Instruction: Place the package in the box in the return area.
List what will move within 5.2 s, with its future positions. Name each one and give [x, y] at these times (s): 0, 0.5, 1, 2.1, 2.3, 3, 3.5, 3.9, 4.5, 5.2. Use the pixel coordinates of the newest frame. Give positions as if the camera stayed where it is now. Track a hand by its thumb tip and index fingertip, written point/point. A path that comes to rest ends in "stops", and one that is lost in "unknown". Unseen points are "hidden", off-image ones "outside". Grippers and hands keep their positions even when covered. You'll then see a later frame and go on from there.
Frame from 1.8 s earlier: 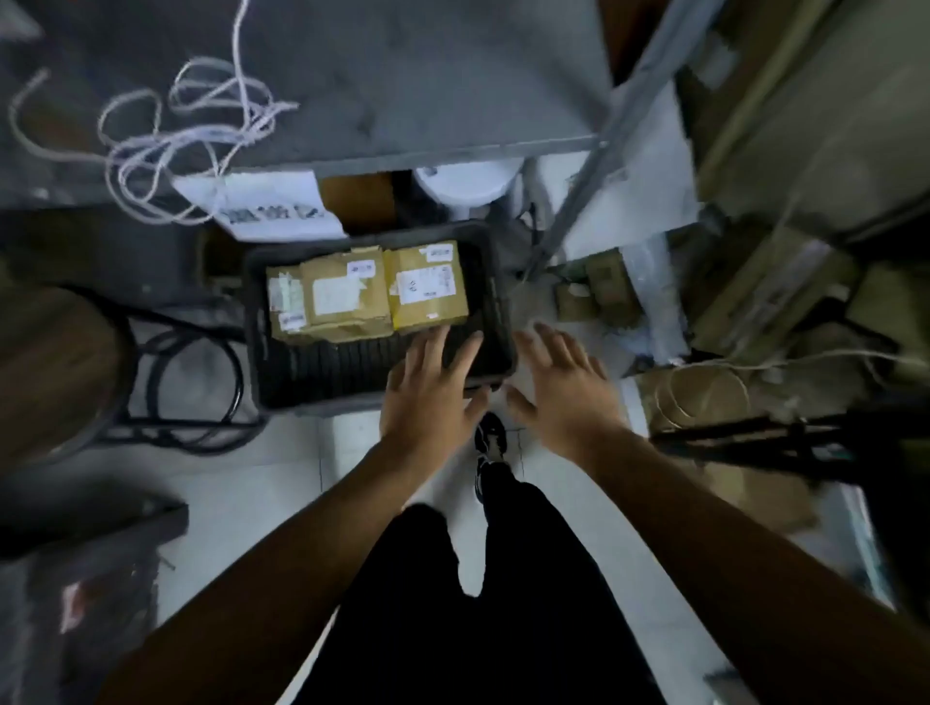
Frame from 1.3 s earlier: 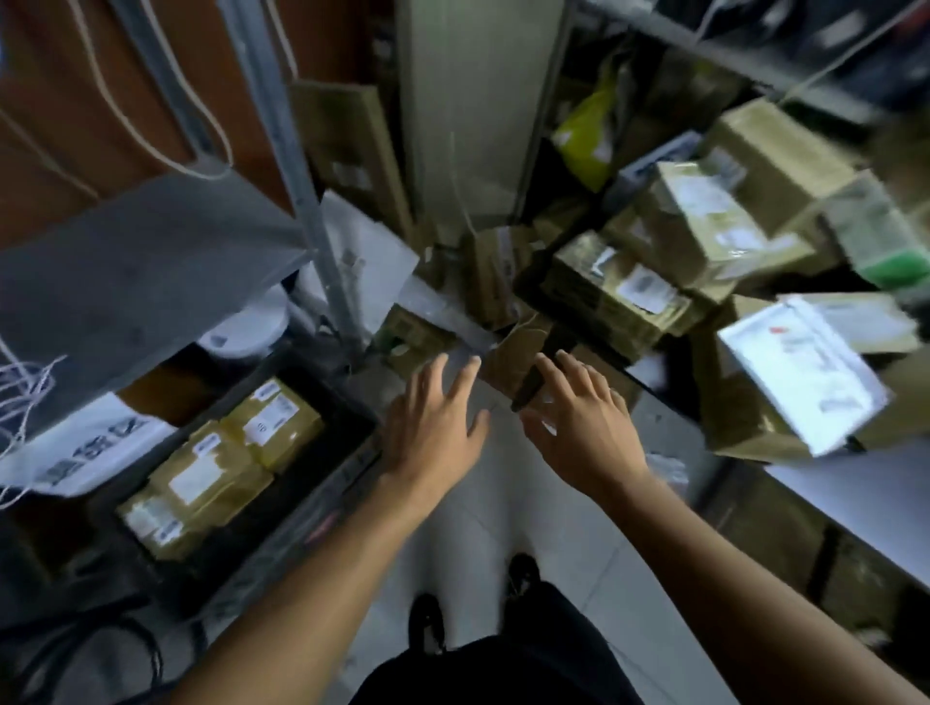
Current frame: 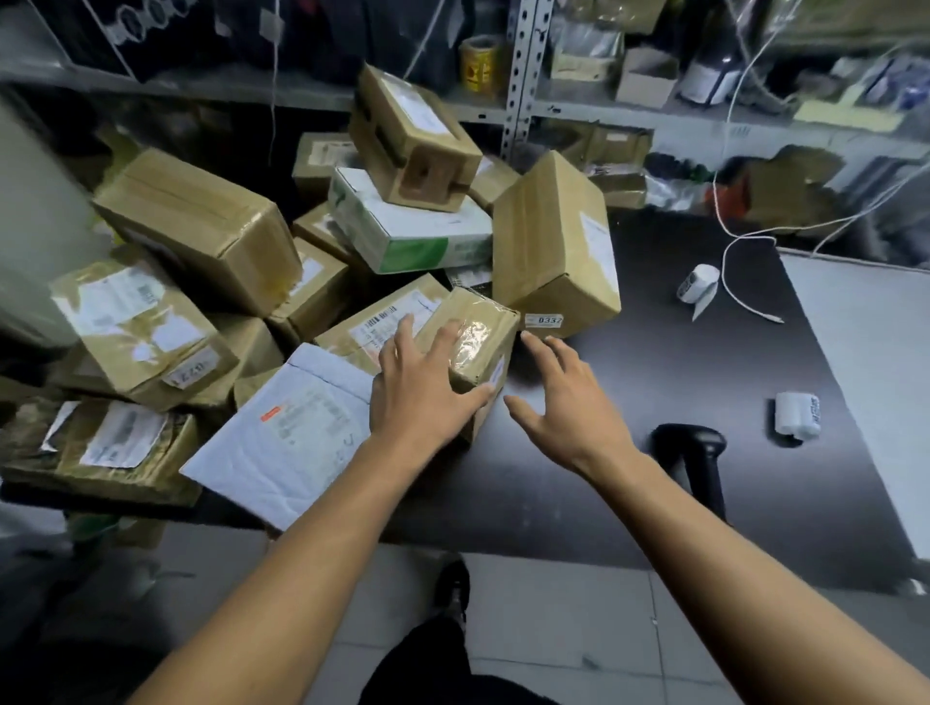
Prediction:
small brown cardboard box: [472, 353] [529, 399] [591, 452] [610, 393] [606, 392] [595, 406] [602, 439] stops
black handheld barcode scanner: [695, 458] [695, 458] [695, 458] [703, 424] [706, 423] [727, 426] [681, 449] stops
loose roll of white labels: [796, 416] [796, 416] [796, 416] [796, 416] [796, 416] [796, 416] [796, 416] [796, 416] [796, 416] [784, 460]
left hand: [494, 382]/[456, 317] [513, 355]/[474, 325] [590, 427]/[542, 371] [594, 383]/[555, 325] [592, 383]/[550, 325] [574, 391]/[535, 337] [583, 408]/[555, 366] [584, 380]/[570, 332] [807, 405]/[801, 368] [819, 446]/[801, 412]
right hand: [507, 392]/[528, 328] [549, 376]/[559, 315] [621, 423]/[625, 382] [711, 436]/[709, 443] [719, 439]/[721, 446] [725, 437]/[728, 434] [678, 463]/[690, 448] [692, 446]/[710, 443] [817, 408]/[849, 403] [844, 452]/[832, 431]

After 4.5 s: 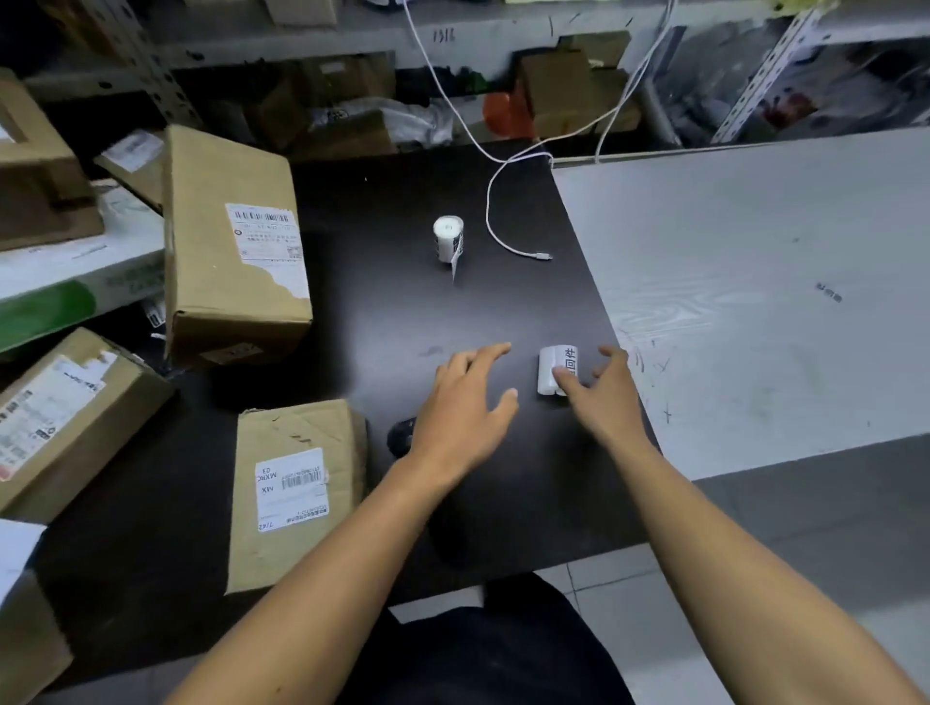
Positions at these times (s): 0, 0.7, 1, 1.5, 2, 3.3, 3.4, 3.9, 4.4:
loose roll of white labels: [558, 369] [552, 423] [549, 420] [541, 416] [541, 432] [560, 414] stops
white return sticker: hidden hidden hidden hidden hidden [634, 386] [626, 389] [459, 428] [302, 463]
left hand: [509, 388]/[505, 341] [554, 415]/[540, 377] [544, 427]/[547, 380] [541, 418]/[539, 366] [558, 414]/[555, 356] [577, 366]/[587, 351] [596, 377]/[604, 354] [435, 437]/[415, 384] [281, 468]/[250, 419]
right hand: [555, 369]/[598, 348] [584, 411]/[574, 389] [578, 414]/[571, 389] [558, 424]/[556, 395] [551, 414]/[543, 382] [627, 367]/[608, 340] [615, 372]/[599, 338] [489, 400]/[483, 381] [317, 452]/[312, 420]

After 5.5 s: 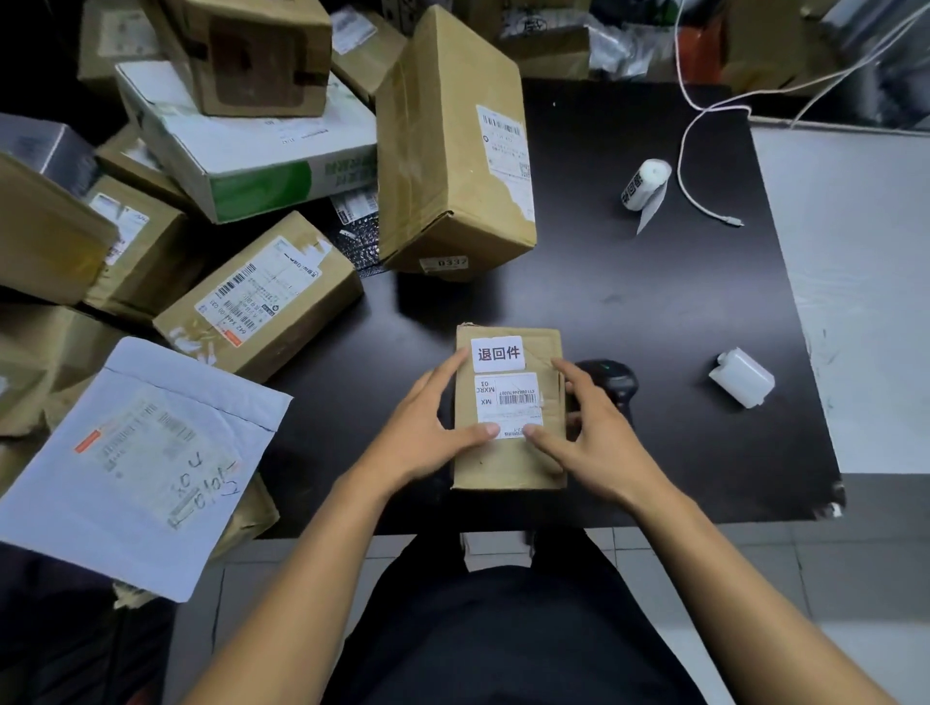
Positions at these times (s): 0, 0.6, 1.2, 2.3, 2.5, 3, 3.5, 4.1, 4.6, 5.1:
small brown cardboard box: [509, 407] [503, 527] outside outside outside outside outside outside outside outside
white return sticker: [497, 353] [468, 476] outside outside outside outside outside outside outside outside
left hand: [499, 431]/[474, 345] [509, 589]/[444, 492] outside outside outside outside outside outside outside outside
right hand: [524, 429]/[548, 357] [540, 583]/[526, 458] outside outside outside outside outside outside outside outside

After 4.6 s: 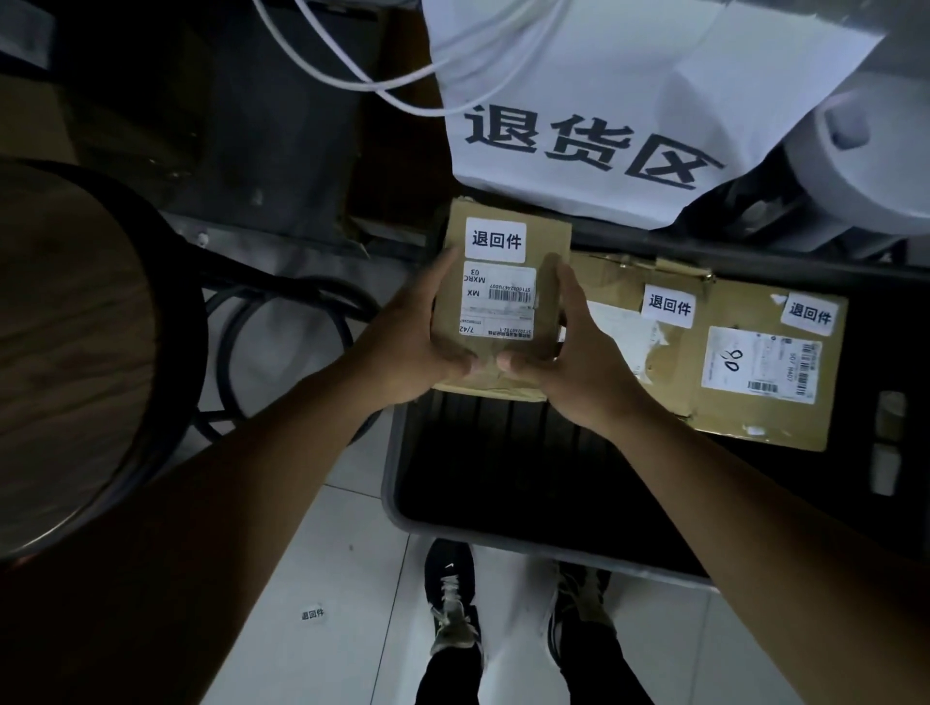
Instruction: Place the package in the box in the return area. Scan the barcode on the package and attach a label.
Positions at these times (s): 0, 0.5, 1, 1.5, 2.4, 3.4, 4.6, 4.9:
left hand: [475, 366]/[453, 241] [477, 365]/[453, 253] [488, 367]/[465, 255] [662, 602]/[633, 383] unknown
right hand: [500, 359]/[559, 257] [485, 352]/[533, 249] [489, 353]/[537, 242] outside unknown

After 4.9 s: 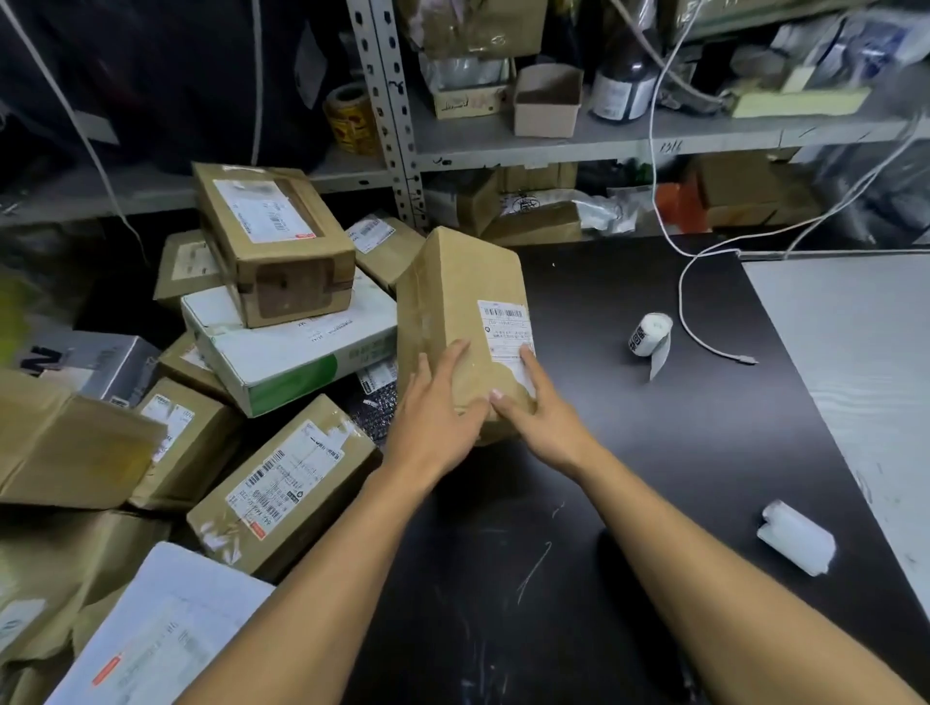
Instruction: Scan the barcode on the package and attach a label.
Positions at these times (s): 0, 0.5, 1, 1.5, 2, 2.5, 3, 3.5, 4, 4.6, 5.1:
black handheld barcode scanner: [628, 589] [628, 589] [628, 589] [692, 557] [640, 534] [684, 521] [653, 589] [624, 580] [629, 585] [646, 605] [646, 605]
loose roll of white labels: [796, 538] [796, 538] [796, 538] [796, 538] [796, 538] [796, 538] [796, 538] [796, 538] [796, 538] [796, 538] [806, 561]
long brown cardboard box: [465, 329] [512, 490] [520, 543] [525, 535] [529, 532] [527, 536] [475, 521] [455, 554] [447, 558] stops
left hand: [484, 395]/[464, 337] [513, 606]/[489, 534] [569, 672]/[497, 582] [561, 659]/[493, 562] [560, 652]/[490, 555] [550, 659]/[488, 554] [409, 587]/[430, 493] [404, 658]/[444, 515] [531, 673]/[527, 509] [818, 576]/[789, 501] [814, 559]/[752, 505]
right hand: [493, 392]/[523, 347] [540, 609]/[571, 509] [675, 614]/[699, 565] [678, 573]/[679, 583] [606, 558]/[630, 592] [646, 535]/[655, 537] [642, 621]/[642, 577] [610, 604]/[617, 571] [625, 616]/[643, 575] [850, 562]/[852, 528] [849, 566]/[832, 554]

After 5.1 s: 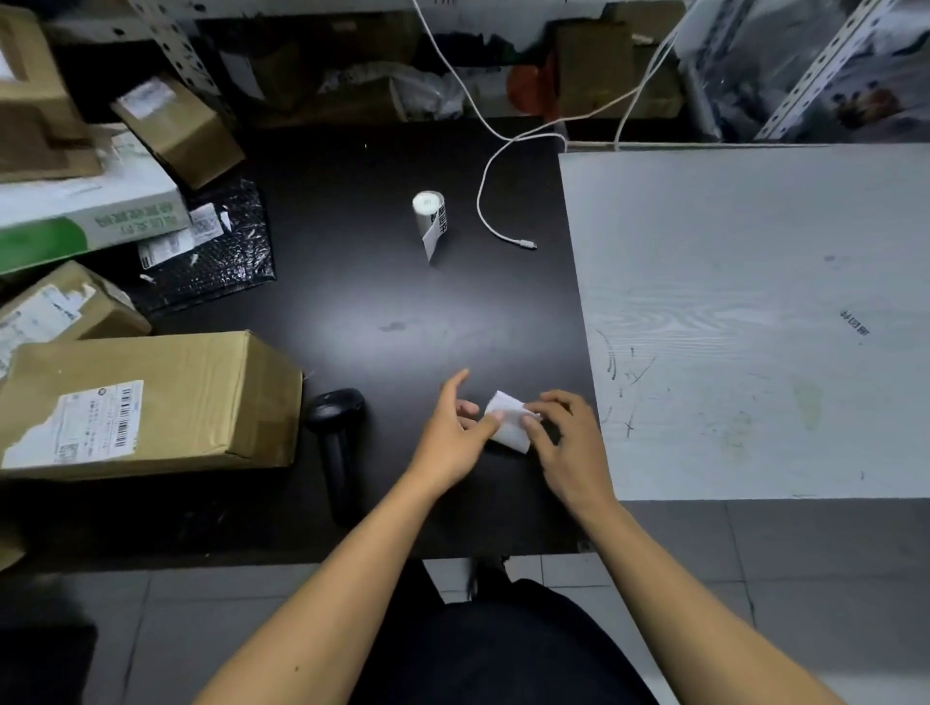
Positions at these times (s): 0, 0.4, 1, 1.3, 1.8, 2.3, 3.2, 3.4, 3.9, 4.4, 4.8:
loose roll of white labels: [510, 420] [506, 446] [509, 441] [508, 449] [515, 429] [523, 418] [538, 397] stops
white return sticker: hidden hidden hidden hidden [588, 391] [539, 414] [281, 433] [201, 431] [92, 432] [125, 399] [141, 425]
left hand: [497, 412]/[467, 369] [493, 439]/[472, 389] [504, 433]/[512, 367] [495, 437]/[527, 372] [495, 442]/[489, 361] [512, 387]/[481, 341] [263, 438]/[191, 373] [144, 426]/[87, 362] [78, 425]/[63, 341] [85, 402]/[45, 356] [131, 410]/[91, 352]
right hand: [528, 419]/[522, 411] [517, 452]/[519, 428] [508, 436]/[508, 399] [508, 432]/[511, 397] [600, 381]/[617, 364] [527, 411]/[550, 401] [294, 425]/[303, 374] [209, 419]/[193, 367] [96, 441]/[75, 344] [151, 402]/[170, 357] [163, 419]/[167, 376]

